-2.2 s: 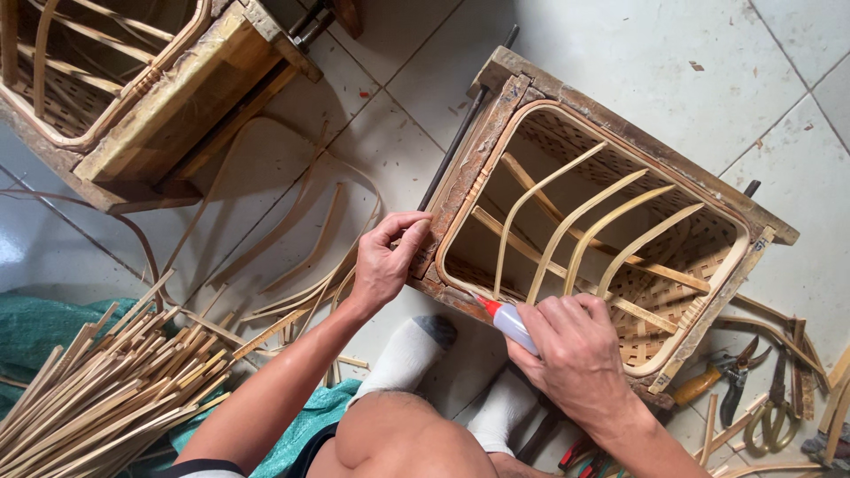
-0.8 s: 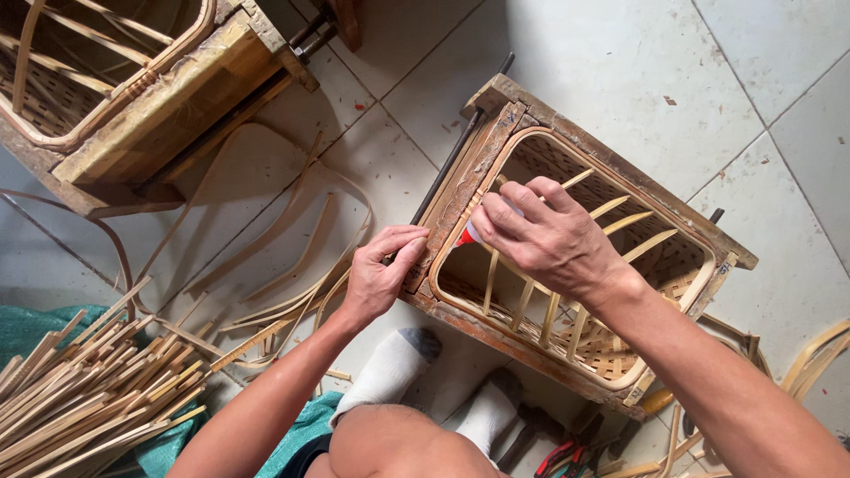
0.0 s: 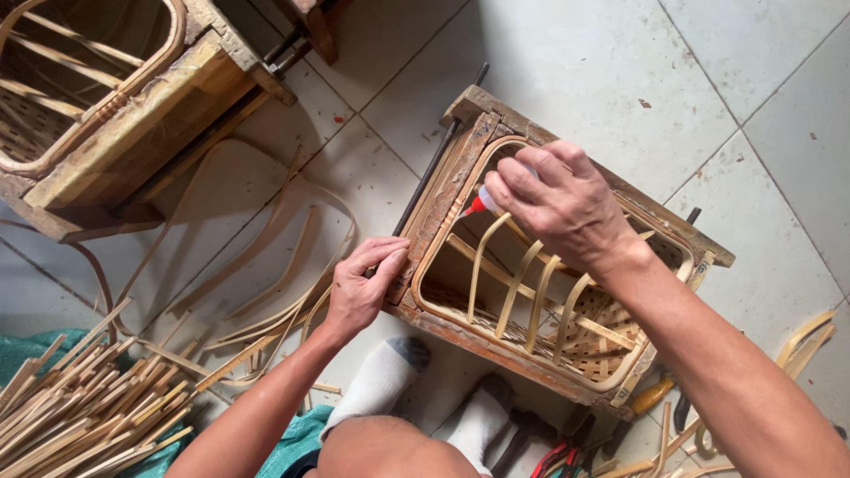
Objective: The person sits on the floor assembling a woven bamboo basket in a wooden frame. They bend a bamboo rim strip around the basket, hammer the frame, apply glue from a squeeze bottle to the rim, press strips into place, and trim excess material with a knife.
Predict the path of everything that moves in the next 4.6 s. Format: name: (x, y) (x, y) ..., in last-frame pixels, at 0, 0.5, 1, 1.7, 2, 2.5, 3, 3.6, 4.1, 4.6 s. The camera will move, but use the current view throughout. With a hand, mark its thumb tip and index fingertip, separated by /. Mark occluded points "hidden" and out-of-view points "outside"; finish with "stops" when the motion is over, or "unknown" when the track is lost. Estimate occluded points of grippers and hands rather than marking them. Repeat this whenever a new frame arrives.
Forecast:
glue squeeze bottle with red cap: (490, 198) (505, 172) (622, 164) (702, 248) (751, 303) (706, 338) (677, 368) (522, 159) (514, 152) (534, 125)
bunch of curved bamboo strips: (290, 316) (290, 316) (290, 316) (301, 297) (240, 308) (452, 93) outside stops
left hand: (399, 257)/(406, 244) (397, 257)/(405, 244) (317, 284)/(246, 236) (307, 315)/(291, 301) (259, 340)/(240, 348) (422, 115)/(416, 93) outside (424, 188)/(437, 179) stops
right hand: (506, 184)/(496, 170) (527, 164)/(511, 149) (619, 176)/(635, 158) (679, 260)/(715, 251) (718, 303)/(759, 303) (683, 338)/(713, 334) (652, 367)/(689, 353) (539, 153)/(528, 134) (537, 148)/(521, 127) (555, 116)/(542, 101)

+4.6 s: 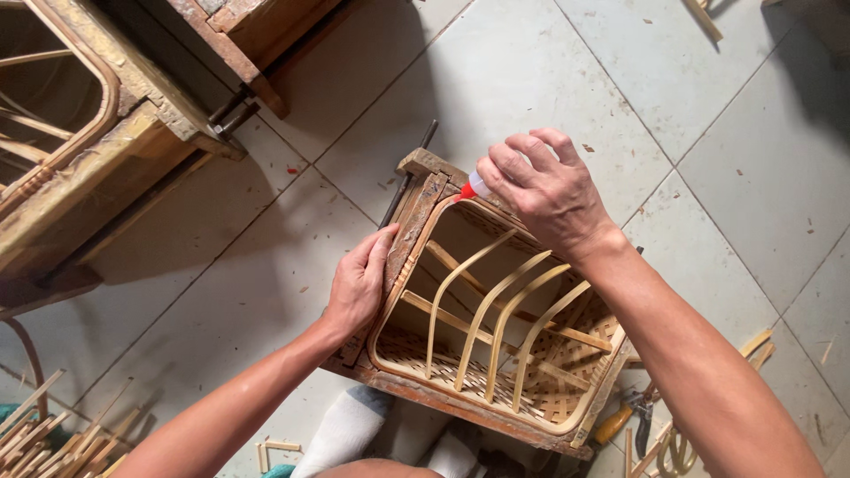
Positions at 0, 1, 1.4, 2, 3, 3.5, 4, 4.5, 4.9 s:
glue squeeze bottle with red cap: (479, 183) (532, 241) (541, 247) (567, 265) (632, 311) (625, 304) (614, 297) (639, 315) (655, 333)
left hand: (385, 239)/(395, 226) (385, 237)/(395, 225) (384, 238)/(395, 225) (383, 240)/(391, 225) (376, 241)/(385, 227) (371, 240)/(379, 228) (374, 242)/(383, 228) (368, 241)/(376, 244) (363, 239)/(367, 255)
right hand: (498, 175)/(485, 162) (528, 258)/(544, 229) (539, 261)/(554, 235) (567, 281)/(581, 256) (630, 324)/(649, 300) (625, 315)/(641, 294) (621, 308)/(632, 291) (640, 325)/(657, 306) (659, 347)/(675, 330)

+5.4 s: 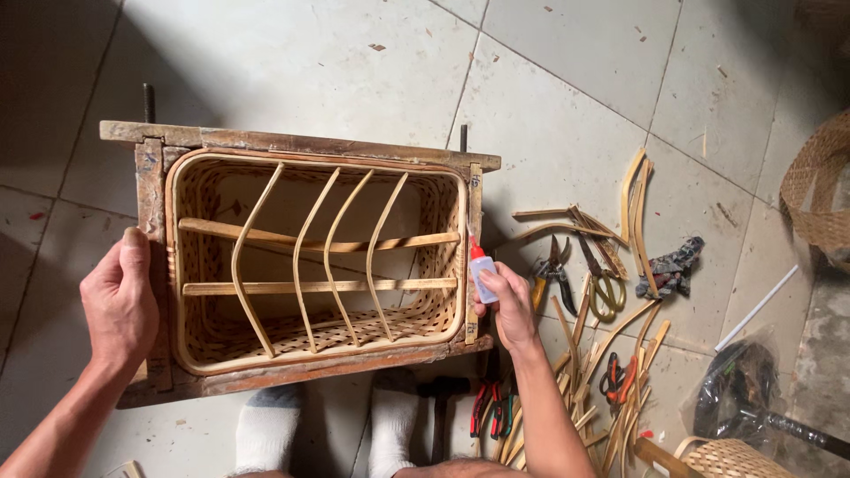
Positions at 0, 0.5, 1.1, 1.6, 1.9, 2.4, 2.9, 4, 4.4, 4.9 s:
glue squeeze bottle with red cap: (483, 275) (482, 291) (487, 331) (482, 348) (490, 375) (470, 356) (468, 357) (418, 355) (395, 351) (371, 351)
woven bamboo basket in wooden frame: (316, 262) (318, 255) (322, 252) (319, 250) (323, 245) (329, 242) (335, 240) stops
left hand: (135, 237)/(166, 257) (137, 234)/(166, 252) (141, 230)/(170, 251) (138, 230)/(169, 249) (146, 237)/(164, 249) (193, 370)/(162, 326) (197, 365)/(172, 322) (207, 356)/(179, 310) (209, 354)/(182, 307) (210, 351)/(184, 303)
right hand: (488, 274)/(475, 279) (488, 288)/(473, 295) (492, 327)/(477, 336) (488, 344)/(473, 354) (483, 381)/(479, 370) (474, 367)/(475, 336) (472, 367)/(471, 338) (422, 365)/(417, 335) (403, 364)/(397, 331) (377, 364)/(369, 331)

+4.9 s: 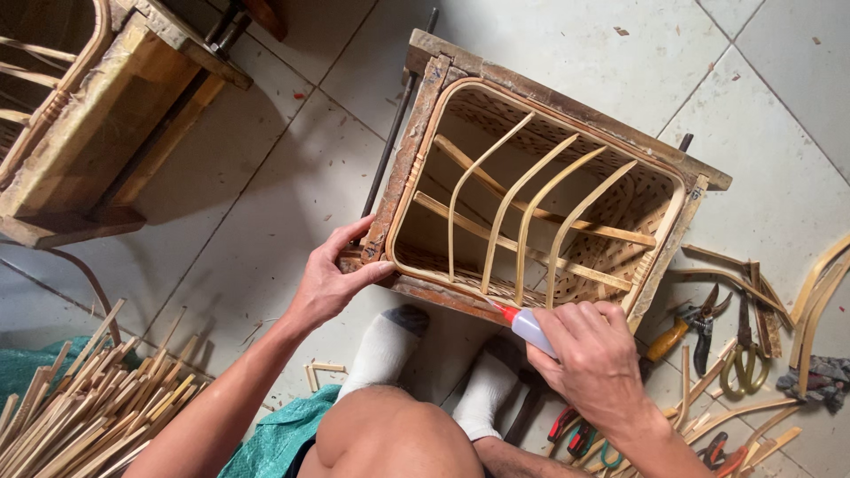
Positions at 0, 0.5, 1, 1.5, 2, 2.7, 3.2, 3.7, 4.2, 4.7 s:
glue squeeze bottle with red cap: (530, 329) (509, 318) (479, 304) (482, 259) (424, 193) (459, 132) (448, 119) (476, 72) (485, 60) (801, 228)
woven bamboo basket in wooden frame: (531, 206) (535, 209) (541, 210) (543, 205) (543, 209) (543, 211) (539, 210) (533, 214) (534, 219) (493, 229)
left hand: (388, 267)/(373, 217) (391, 266)/(376, 216) (387, 260)/(379, 214) (389, 257)/(379, 213) (390, 256)/(379, 216) (389, 257)/(380, 216) (388, 259)/(379, 218) (387, 262)/(378, 219) (382, 262)/(374, 219) (311, 173)/(325, 167)
right hand: (528, 343)/(538, 311) (510, 332)/(517, 300) (482, 316)/(490, 290) (493, 280)/(490, 240) (450, 190)/(426, 163) (484, 117)/(460, 101) (468, 103)/(452, 94) (497, 49)/(481, 46) (504, 33)/(496, 31) (763, 221)/(780, 221)

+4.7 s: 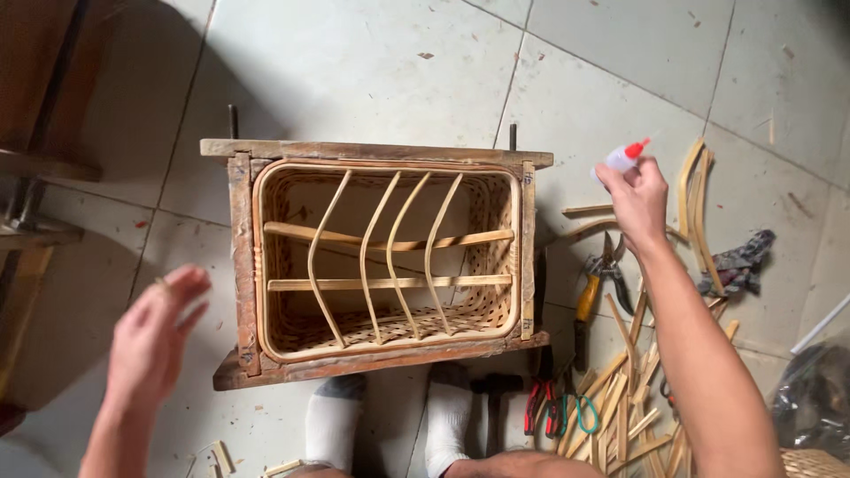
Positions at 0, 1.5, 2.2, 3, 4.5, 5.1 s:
glue squeeze bottle with red cap: (622, 159) (576, 179) (576, 179) (511, 258) (414, 310) (435, 315)
woven bamboo basket in wooden frame: (385, 259) (381, 190) (367, 261) (394, 264) (401, 259) (391, 257)
left hand: (173, 284)/(197, 268) (11, 172)/(165, 202) (177, 305)/(214, 302) (231, 273)/(232, 259) stops
right hand: (598, 163)/(612, 157) (650, 194)/(583, 170) (531, 280)/(531, 272) (497, 276)/(495, 242) (427, 318)/(420, 302) (450, 311)/(445, 309)

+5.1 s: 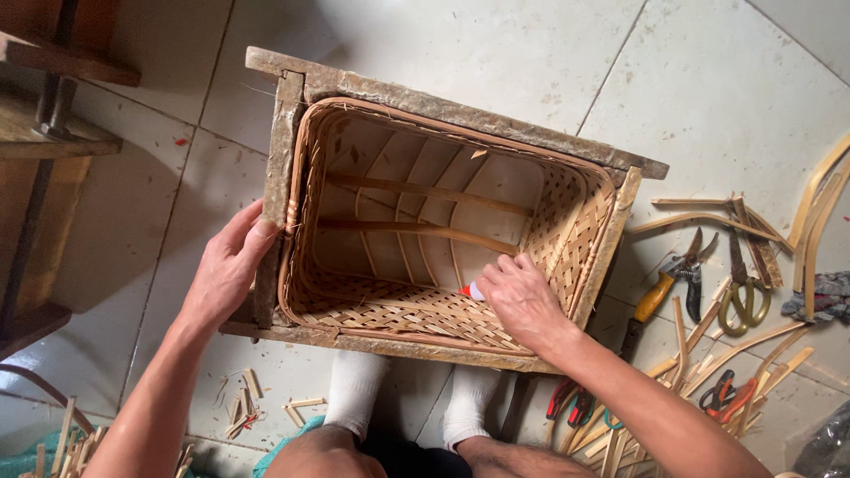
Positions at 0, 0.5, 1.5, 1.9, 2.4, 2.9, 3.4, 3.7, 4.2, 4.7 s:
glue squeeze bottle with red cap: (477, 291) (522, 289) (489, 313) (696, 186) (674, 182) stops
woven bamboo basket in wooden frame: (441, 223) (440, 237) (440, 237) (440, 237) (418, 227) (395, 219) (406, 168) (443, 191) (449, 171) (461, 170)
dark-bladed knife: (515, 398) (515, 398) (515, 398) (515, 398) (515, 398) (515, 398) (515, 398) (594, 291) (557, 383) (558, 385)
left hand: (272, 221)/(272, 200) (233, 221)/(214, 197) (466, 293)/(482, 263) (300, 279)/(260, 244) (367, 133)/(341, 51) (293, 121)/(248, 101) (311, 249)/(262, 272) (440, 372)/(438, 305) (442, 341)/(451, 304) (461, 331)/(483, 309)
right hand: (495, 291)/(489, 287) (516, 306)/(526, 271) (462, 330)/(487, 293) (670, 169)/(690, 165) (660, 234)/(667, 232) (483, 344)/(471, 311) (591, 253)/(617, 237) (577, 290)/(595, 282) (551, 421)/(562, 358) (575, 416)/(552, 360)

